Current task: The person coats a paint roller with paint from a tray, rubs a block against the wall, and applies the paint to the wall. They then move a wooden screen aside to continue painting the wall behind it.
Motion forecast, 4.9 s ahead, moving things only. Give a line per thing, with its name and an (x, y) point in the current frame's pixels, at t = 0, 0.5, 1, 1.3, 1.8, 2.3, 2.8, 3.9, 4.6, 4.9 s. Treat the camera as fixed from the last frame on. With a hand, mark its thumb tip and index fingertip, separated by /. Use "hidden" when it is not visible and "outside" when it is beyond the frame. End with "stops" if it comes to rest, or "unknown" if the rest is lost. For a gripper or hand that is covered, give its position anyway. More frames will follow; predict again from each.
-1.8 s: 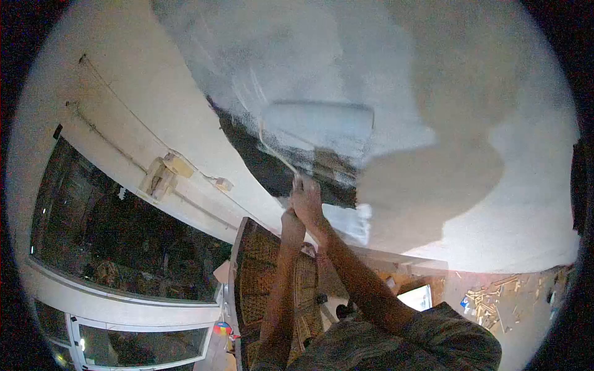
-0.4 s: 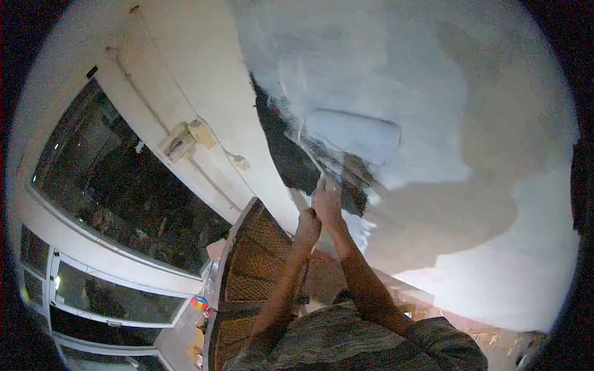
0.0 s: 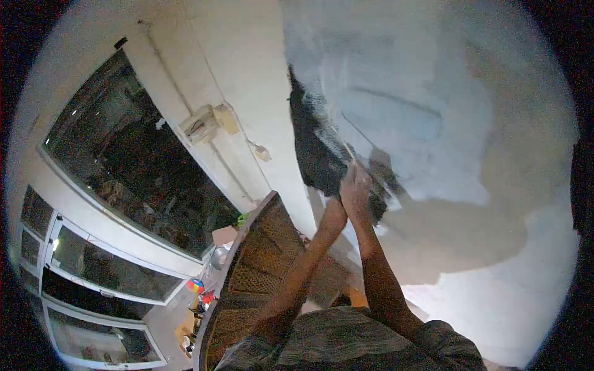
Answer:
paint roller: (390, 113) (388, 131) (383, 163) (389, 137) (391, 155) (381, 193) (385, 146) (391, 166) (411, 132) (393, 201)
left hand: (349, 205)/(346, 203) (346, 206)/(344, 205) (343, 227)/(343, 226) (342, 208)/(341, 207) (350, 225)/(349, 225) (344, 248)/(342, 249) (362, 226)/(360, 226) (339, 227)/(335, 227) (371, 217)/(365, 214) (355, 259)/(349, 259)
right hand: (348, 173)/(351, 165) (350, 175)/(352, 173) (348, 197)/(349, 201) (351, 178)/(350, 183) (355, 196)/(357, 196) (347, 224)/(345, 227) (354, 199)/(357, 196) (352, 201)/(349, 207) (367, 187)/(372, 180) (359, 236)/(359, 236)

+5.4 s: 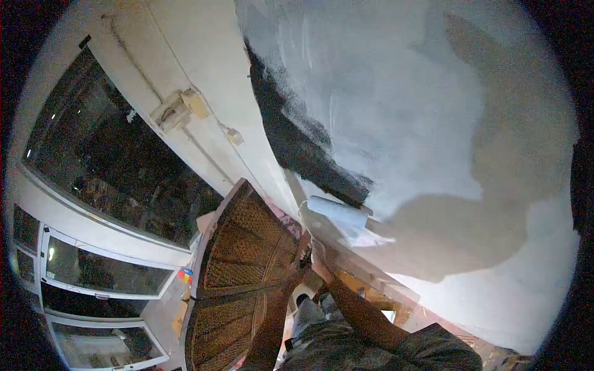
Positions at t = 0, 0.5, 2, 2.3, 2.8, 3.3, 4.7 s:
paint roller: (337, 212) (332, 205) (345, 198) (351, 186) (333, 200) (322, 188) (318, 199)
left hand: (308, 256)/(304, 257) (300, 240)/(297, 242) (305, 247)/(302, 246) (313, 253)/(310, 252) (311, 259)/(311, 257) (313, 255)/(314, 256) (328, 243)/(326, 250)
right hand: (320, 243)/(315, 246) (312, 230)/(306, 236) (320, 218)/(312, 230) (326, 215)/(316, 230) (327, 219)/(318, 229) (327, 217)/(324, 226) (328, 215)/(329, 222)

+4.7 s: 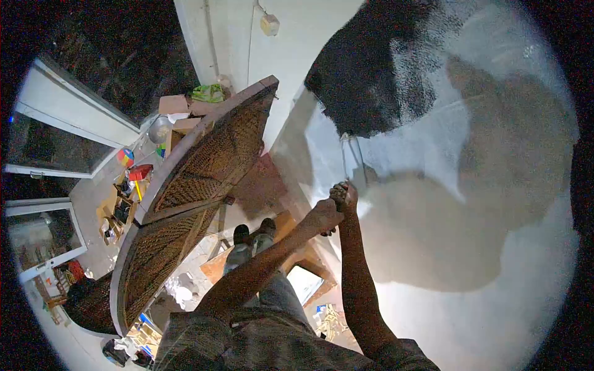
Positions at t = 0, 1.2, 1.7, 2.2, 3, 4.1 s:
paint roller: (353, 158) (400, 197) (419, 202) (374, 185) (364, 164) (383, 152)
left hand: (345, 216)/(336, 221) (373, 265)/(366, 262) (391, 276)/(382, 271) (350, 227)/(344, 226) (343, 188)/(336, 181) (388, 236)/(379, 223)
right hand: (349, 178)/(349, 188) (382, 222)/(381, 228) (403, 230)/(402, 234) (356, 193)/(354, 201) (342, 159)/(336, 161) (363, 202)/(364, 208)

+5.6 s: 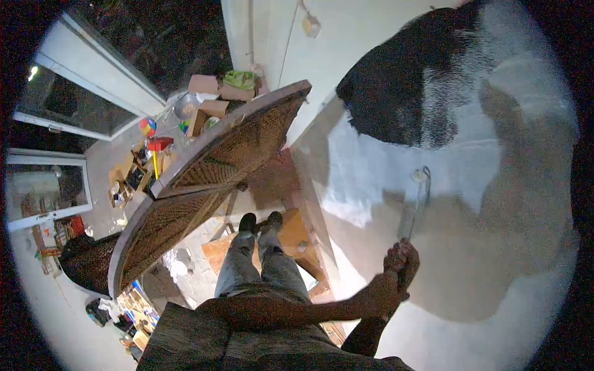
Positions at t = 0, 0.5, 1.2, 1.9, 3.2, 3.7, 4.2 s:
paint roller: (418, 197) (383, 180) (459, 245) hidden (465, 247) (504, 253) (515, 262)
left hand: (402, 275)/(400, 265) (371, 227)/(366, 223) (407, 302)/(402, 299) (446, 368)/(451, 355) (375, 282)/(365, 281) (399, 284)/(389, 285) (413, 291)/(402, 291)
right hand: (410, 242)/(406, 251) (363, 193)/(361, 201) (416, 233)/(411, 242) (501, 316)/(499, 320) (396, 249)/(401, 244) (439, 259)/(446, 257) (458, 271)/(467, 272)

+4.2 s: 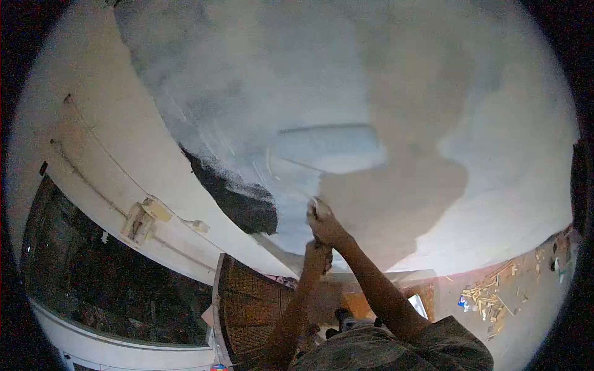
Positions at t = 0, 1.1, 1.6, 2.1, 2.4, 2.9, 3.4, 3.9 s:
paint roller: (329, 144) (324, 202) (281, 215) (245, 179) (239, 167) (190, 121) (203, 128) (192, 114)
left hand: (330, 243)/(327, 252) (354, 286)/(349, 288) (327, 289)/(320, 284) (270, 253)/(265, 250) (266, 235)/(262, 231) (215, 198)/(210, 191) (229, 209)/(223, 201) (223, 183)/(212, 174)
right hand: (309, 212)/(310, 205) (334, 264)/(334, 276) (303, 263)/(307, 276) (255, 224)/(260, 235) (254, 205)/(259, 215) (200, 170)/(204, 173) (207, 174)/(209, 184) (208, 160)/(213, 174)

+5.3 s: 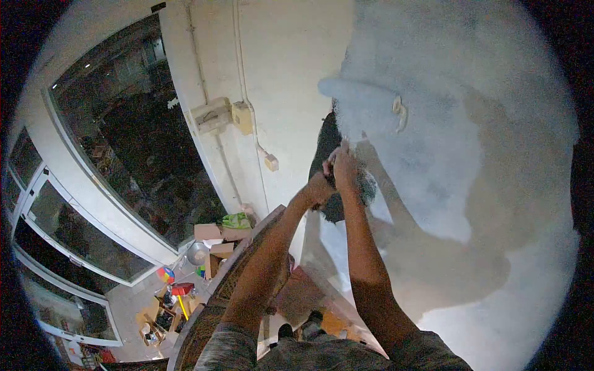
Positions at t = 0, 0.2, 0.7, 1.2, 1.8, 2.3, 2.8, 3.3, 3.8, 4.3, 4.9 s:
paint roller: (360, 96) (353, 153) (369, 109) (352, 148) (344, 179) (369, 94) (356, 100) (348, 158) (375, 64) (363, 98) (342, 179)
left hand: (342, 190)/(341, 177) (327, 225)/(326, 214) (326, 193)/(320, 184) (323, 214)/(318, 205) (310, 239)/(306, 233) (335, 179)/(332, 171) (335, 187)/(329, 188) (318, 219)/(316, 218) (341, 159)/(343, 149) (327, 182)/(326, 178) (323, 227)/(320, 225)
right hand: (344, 140)/(333, 159) (338, 189)/(326, 204) (341, 155)/(329, 160) (333, 181)/(323, 195) (323, 208)/(317, 213) (334, 145)/(327, 153) (324, 156)/(332, 152) (318, 193)/(318, 198) (339, 129)/(351, 115) (327, 154)/(334, 141) (315, 212)/(322, 207)

